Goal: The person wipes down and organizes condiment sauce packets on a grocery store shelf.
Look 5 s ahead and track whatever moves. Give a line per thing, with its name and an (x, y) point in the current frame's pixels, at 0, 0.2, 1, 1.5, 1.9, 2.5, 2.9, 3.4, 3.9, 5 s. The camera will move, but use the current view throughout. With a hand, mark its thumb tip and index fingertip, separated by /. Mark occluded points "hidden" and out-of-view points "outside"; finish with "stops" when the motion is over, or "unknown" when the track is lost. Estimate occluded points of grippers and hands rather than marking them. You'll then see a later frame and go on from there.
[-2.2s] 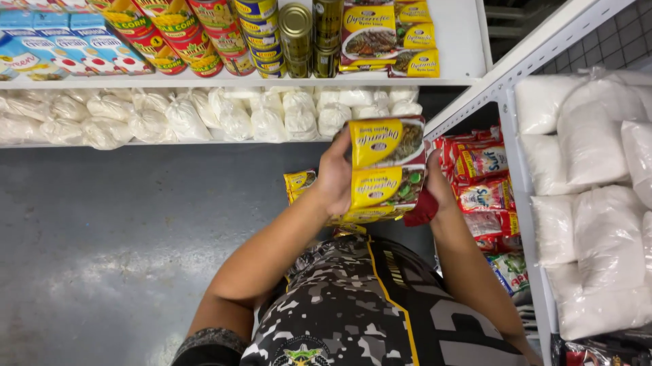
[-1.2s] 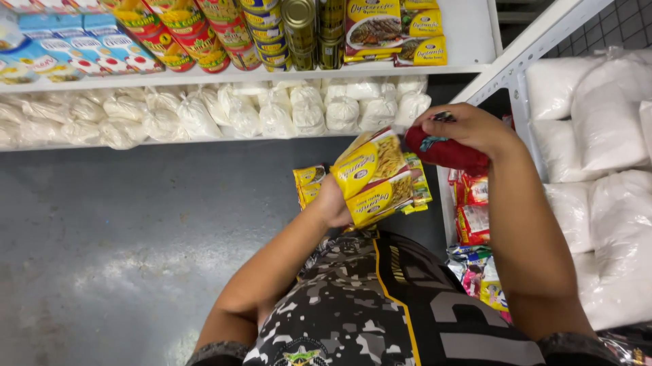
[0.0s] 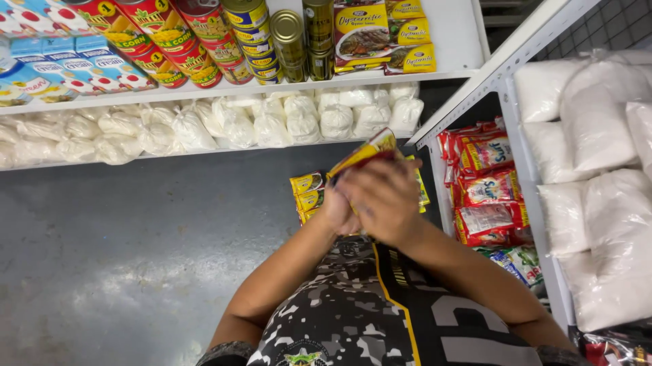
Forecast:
strip of yellow oyster sauce sachets: (363, 161) (357, 183) (363, 170) (352, 175) (359, 172) (366, 185) (365, 185) (370, 190) (365, 189) (349, 167)
dark red wiping cloth: (375, 163) (393, 161) (378, 190) (381, 188) (390, 190) (410, 185) (405, 173) (401, 169) (389, 157) (381, 160)
left hand: (350, 163)/(388, 161) (343, 162)/(382, 157) (348, 160)/(386, 163) (329, 150)/(379, 144) (336, 147)/(382, 138) (347, 158)/(390, 153) (349, 167)/(386, 162) (354, 168)/(391, 164) (346, 164)/(383, 162) (335, 143)/(377, 135)
right hand: (354, 197)/(343, 181) (382, 184)/(372, 171) (357, 224)/(340, 209) (376, 224)/(355, 212) (381, 217)/(366, 207) (403, 171)/(399, 157) (394, 194)/(383, 183) (397, 172)/(390, 162) (384, 152)/(379, 139) (357, 190)/(347, 178)

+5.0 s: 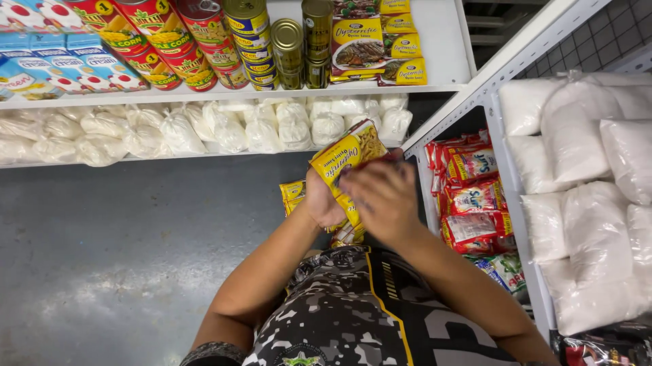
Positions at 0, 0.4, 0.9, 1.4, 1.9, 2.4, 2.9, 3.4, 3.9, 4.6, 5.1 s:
strip of yellow oyster sauce sachets: (346, 168) (351, 181) (346, 199) (361, 165) (352, 162) (353, 173) (361, 170) (355, 184) (354, 186) (363, 165) (367, 165)
dark red wiping cloth: (379, 163) (376, 173) (365, 157) (371, 176) (370, 177) (380, 176) (376, 189) (384, 184) (393, 176) (372, 172) (378, 186)
left hand: (333, 144)/(375, 137) (339, 156)/(374, 155) (344, 160)/(383, 162) (348, 154)/(391, 155) (338, 150)/(379, 147) (347, 158)/(385, 156) (342, 157)/(390, 155) (341, 167)/(377, 167) (339, 166)/(377, 165) (354, 163)/(390, 166) (354, 150)/(396, 151)
right hand: (354, 191)/(345, 179) (362, 165)/(356, 153) (351, 188)/(337, 173) (352, 208)/(340, 194) (356, 204)/(342, 190) (364, 200)/(357, 189) (359, 217)/(350, 204) (375, 218)/(361, 205) (378, 205)/(367, 195) (357, 199)/(348, 185) (367, 213)/(355, 196)

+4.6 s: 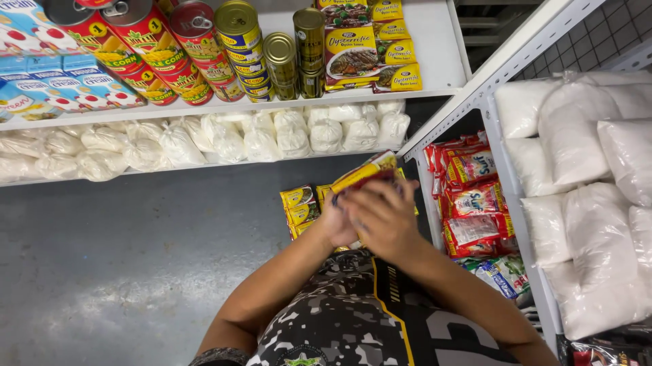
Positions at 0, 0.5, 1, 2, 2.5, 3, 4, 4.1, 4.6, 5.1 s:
strip of yellow oyster sauce sachets: (363, 175) (366, 175) (365, 177) (354, 180) (355, 198) (364, 208) (374, 179) (365, 190) (366, 193) (367, 199)
dark red wiping cloth: (371, 182) (377, 196) (381, 208) (409, 230) (411, 216) (428, 197) (375, 196) (394, 180) (407, 172) (398, 163)
left hand: (353, 174)/(389, 176) (352, 161)/(394, 160) (345, 150)/(391, 145) (333, 129)/(378, 128) (333, 174)/(360, 176) (345, 174)/(383, 174) (344, 175)/(384, 178) (354, 177)/(385, 180) (352, 169)/(389, 165) (355, 175)/(389, 169)
right hand: (358, 209)/(348, 196) (368, 222)/(355, 206) (362, 235)/(352, 224) (383, 224)/(370, 203) (380, 190)/(367, 179) (402, 165)/(396, 162) (357, 229)/(348, 206) (372, 218)/(363, 205) (387, 194)/(381, 183) (388, 172)/(385, 159)

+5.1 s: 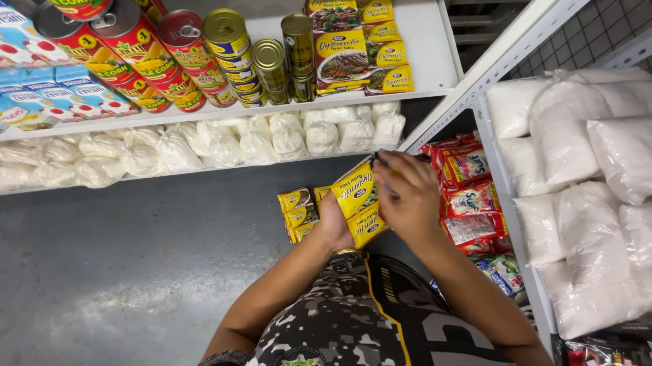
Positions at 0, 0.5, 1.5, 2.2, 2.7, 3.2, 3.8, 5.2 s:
strip of yellow oyster sauce sachets: (361, 203) (347, 211) (354, 205) (361, 202) (365, 183) (359, 196) (357, 206) (356, 181)
dark red wiping cloth: (389, 169) (381, 179) (373, 190) (383, 198) (365, 195) (383, 180) (381, 172) (359, 192)
left hand: (348, 180)/(381, 173) (343, 187)/(373, 185) (350, 192)/(383, 190) (347, 196)/(379, 191) (354, 186)/(383, 182) (347, 182)/(369, 173) (349, 184)/(374, 176) (334, 178)/(373, 169)
right hand: (379, 177)/(376, 164) (364, 194)/(361, 184) (352, 226)/(344, 217) (370, 221)/(366, 209) (348, 227)/(341, 216) (365, 207)/(363, 201) (367, 184)/(366, 171) (353, 216)/(346, 209)

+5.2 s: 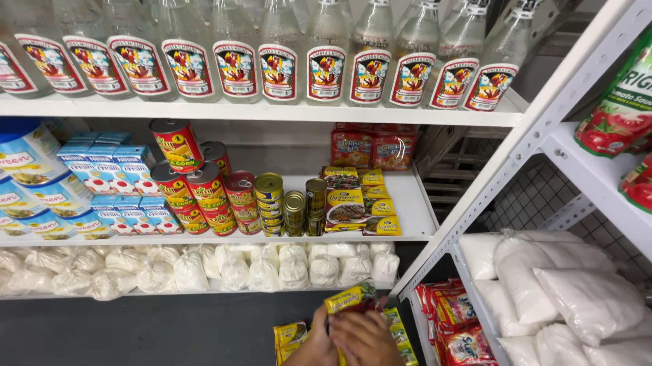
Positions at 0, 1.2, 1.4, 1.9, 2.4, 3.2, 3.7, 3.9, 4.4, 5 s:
strip of yellow oyster sauce sachets: (350, 302) (352, 343) (337, 321) (345, 325) (360, 338) (345, 312) (352, 336) (346, 347) (349, 295) (350, 303)
dark red wiping cloth: (352, 312) (368, 295) (360, 311) (373, 295) (380, 331) (365, 307) (368, 299) (367, 289) (354, 307) (377, 294)
left hand: (331, 297)/(365, 292) (340, 311)/(363, 314) (328, 300)/(358, 302) (334, 298)/(362, 301) (354, 305)/(383, 309) (333, 297)/(366, 294) (345, 302)/(378, 304) (346, 295)/(379, 298) (339, 287)/(373, 285) (338, 282)/(364, 277)
right hand: (346, 337)/(340, 328) (360, 303)/(359, 295) (343, 343)/(338, 329) (362, 320)/(353, 310) (371, 310)/(367, 300) (357, 337)/(347, 325) (362, 321)/(353, 310) (351, 311)/(345, 299) (346, 331)/(339, 318) (366, 321)/(356, 311)

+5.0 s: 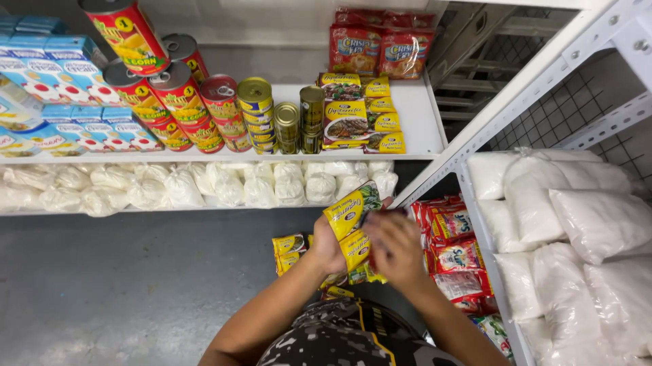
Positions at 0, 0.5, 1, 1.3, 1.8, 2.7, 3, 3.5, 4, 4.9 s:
strip of yellow oyster sauce sachets: (354, 226) (356, 233) (357, 225) (349, 223) (343, 235) (344, 232) (359, 235) (346, 237) (346, 242) (336, 242)
dark red wiping cloth: (383, 218) (379, 229) (388, 225) (371, 232) (370, 222) (366, 231) (396, 233) (398, 270) (403, 249) (362, 204)
left hand: (341, 206)/(370, 200) (345, 209)/(374, 203) (341, 206)/(371, 198) (334, 206)/(372, 200) (333, 215)/(363, 211) (333, 218)/(368, 217) (343, 215)/(372, 211) (331, 192)/(368, 194) (331, 221)/(357, 223) (334, 212)/(367, 212)
right hand: (371, 243)/(361, 235) (374, 232)/(365, 223) (383, 217)/(377, 208) (366, 256)/(354, 246) (368, 249)/(356, 239) (355, 268)/(346, 257) (401, 209)/(399, 202) (378, 255)/(363, 237) (374, 234)/(359, 221) (346, 236)/(336, 211)

